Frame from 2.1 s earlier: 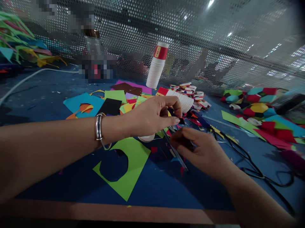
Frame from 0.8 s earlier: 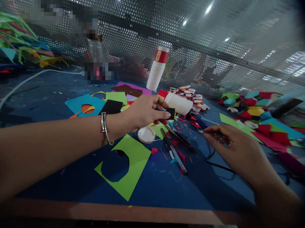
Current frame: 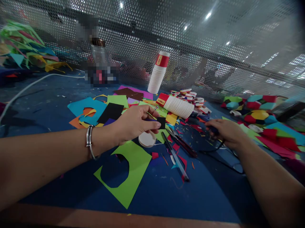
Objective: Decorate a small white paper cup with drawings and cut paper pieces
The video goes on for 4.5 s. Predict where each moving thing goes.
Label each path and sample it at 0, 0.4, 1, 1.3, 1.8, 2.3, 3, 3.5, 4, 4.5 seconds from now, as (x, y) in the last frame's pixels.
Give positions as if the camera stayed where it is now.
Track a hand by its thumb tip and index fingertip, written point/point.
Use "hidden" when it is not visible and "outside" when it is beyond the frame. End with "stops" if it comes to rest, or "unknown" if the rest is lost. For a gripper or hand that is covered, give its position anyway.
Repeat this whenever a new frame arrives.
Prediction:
black paper square with purple tab: (161, 122) (159, 121) (158, 120) (158, 118) (157, 117) (158, 118) (155, 117) (156, 120) stops
blue hot glue gun: (211, 127) (236, 111) (244, 104) (245, 103) (237, 103) (244, 102) (211, 113) (200, 122) (197, 124) (196, 125)
right hand: (203, 124)/(201, 122) (232, 110)/(237, 117) (241, 106)/(238, 113) (246, 106)/(233, 107) (242, 113)/(227, 114) (245, 114)/(235, 115) (202, 126)/(200, 134) (188, 134)/(188, 143) (188, 135)/(187, 142) (187, 135)/(190, 144)

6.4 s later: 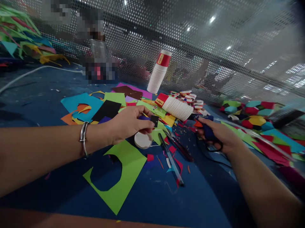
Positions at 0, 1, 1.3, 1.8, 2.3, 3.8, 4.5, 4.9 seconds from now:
black paper square with purple tab: (154, 120) (154, 119) (154, 119) (156, 120) (156, 120) (160, 137) (163, 147) (163, 148)
purple paper strip: hidden hidden hidden hidden hidden (163, 143) (165, 151) (165, 150)
left hand: (154, 125)/(152, 117) (154, 123)/(153, 117) (155, 124)/(153, 116) (155, 125)/(155, 116) (155, 125)/(155, 116) (155, 142)/(161, 138) (158, 155)/(163, 150) (158, 154)/(165, 150)
right hand: (200, 118)/(200, 116) (152, 168)/(153, 164) (155, 170)/(156, 166) (162, 171)/(160, 172) (163, 172)/(159, 175) (166, 146)/(171, 146) (166, 153)/(173, 152) (166, 152)/(172, 151)

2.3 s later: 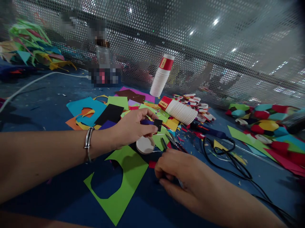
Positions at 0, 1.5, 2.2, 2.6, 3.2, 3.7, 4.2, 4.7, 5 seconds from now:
black paper square with purple tab: (158, 125) (162, 143) (165, 154) (165, 155) (166, 150) (168, 148) (170, 146) (168, 149) (168, 138)
purple paper strip: hidden (166, 150) (168, 158) (167, 157) (169, 159) (172, 160) (173, 154) (175, 148) (176, 143)
left hand: (157, 130)/(157, 121) (157, 148)/(163, 144) (160, 162)/(165, 156) (159, 162)/(167, 158) (163, 156)/(169, 146) (166, 156)/(163, 152) (166, 147)/(166, 148) (163, 145)/(172, 143) (152, 141)/(148, 133)
right hand: (165, 180)/(161, 184) (168, 153)/(173, 152) (168, 160)/(175, 160) (168, 160)/(174, 158) (167, 155)/(172, 159) (168, 152)/(173, 156) (171, 150)/(172, 149) (177, 146)/(177, 141) (177, 141)/(178, 139)

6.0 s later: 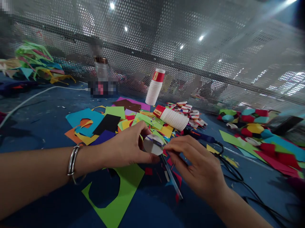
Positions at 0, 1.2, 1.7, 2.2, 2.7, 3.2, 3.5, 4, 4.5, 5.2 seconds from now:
black paper square with purple tab: (158, 143) (155, 144) (155, 144) (155, 149) (158, 154) (160, 155) (159, 156) (156, 147) (154, 141) (159, 146)
small white cut-down paper cup: (153, 145) (155, 145) (154, 145) (155, 149) (158, 156) (162, 158) (160, 160) (158, 150) (155, 143) (159, 148)
left hand: (162, 160)/(149, 138) (163, 160)/(149, 140) (162, 159)/(151, 139) (162, 164)/(151, 143) (163, 172)/(156, 147) (159, 158)/(160, 148) (156, 158)/(157, 151) (155, 148)/(154, 142) (154, 142)/(152, 136) (159, 147)/(157, 141)
right hand: (172, 152)/(166, 150) (169, 152)/(163, 150) (170, 147)/(168, 142) (168, 145)/(169, 143) (162, 151)/(161, 144) (163, 149)/(163, 146) (161, 152)/(161, 148) (168, 144)/(168, 140) (170, 140)/(169, 140) (167, 144)/(167, 149)

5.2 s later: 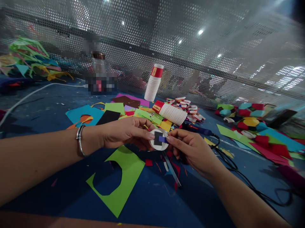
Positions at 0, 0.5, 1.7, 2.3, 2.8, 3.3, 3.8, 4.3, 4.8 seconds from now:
black paper square with purple tab: (158, 139) (148, 123) (149, 141) (148, 149) (145, 148) (146, 147) (150, 149) stops
purple paper strip: (163, 139) (154, 123) (157, 144) (156, 152) (152, 150) (153, 148) (157, 149) (159, 152) (159, 155)
small white cut-down paper cup: (159, 140) (147, 124) (150, 142) (149, 149) (148, 149) (149, 149) (152, 148) (154, 151) (154, 151)
left hand: (158, 139)/(157, 134) (146, 123)/(145, 120) (148, 141)/(150, 133) (145, 146)/(148, 142) (146, 143)/(148, 136) (137, 146)/(145, 141) (141, 148)/(148, 142) (142, 146)/(152, 138) (143, 148)/(153, 136)
right hand: (166, 136)/(166, 142) (168, 134)/(168, 137) (172, 132)/(171, 133) (170, 136)/(169, 138) (169, 139)/(167, 142) (168, 140)/(166, 144) (168, 141)/(166, 145) (163, 147)/(162, 146) (156, 160)/(156, 142)

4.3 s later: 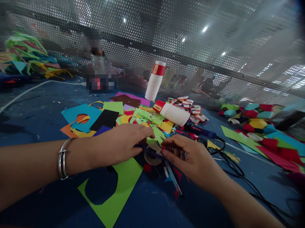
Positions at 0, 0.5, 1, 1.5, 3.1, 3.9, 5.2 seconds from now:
small light green paper sheet: (113, 107) (113, 107) (113, 107) (113, 107) hidden (150, 169) (156, 148)
right hand: (163, 150)/(162, 150) (155, 165)/(155, 145) (157, 165)/(154, 147) (155, 165)/(153, 144) (157, 165)/(154, 146) (159, 164)/(154, 147) (163, 155)/(161, 133)

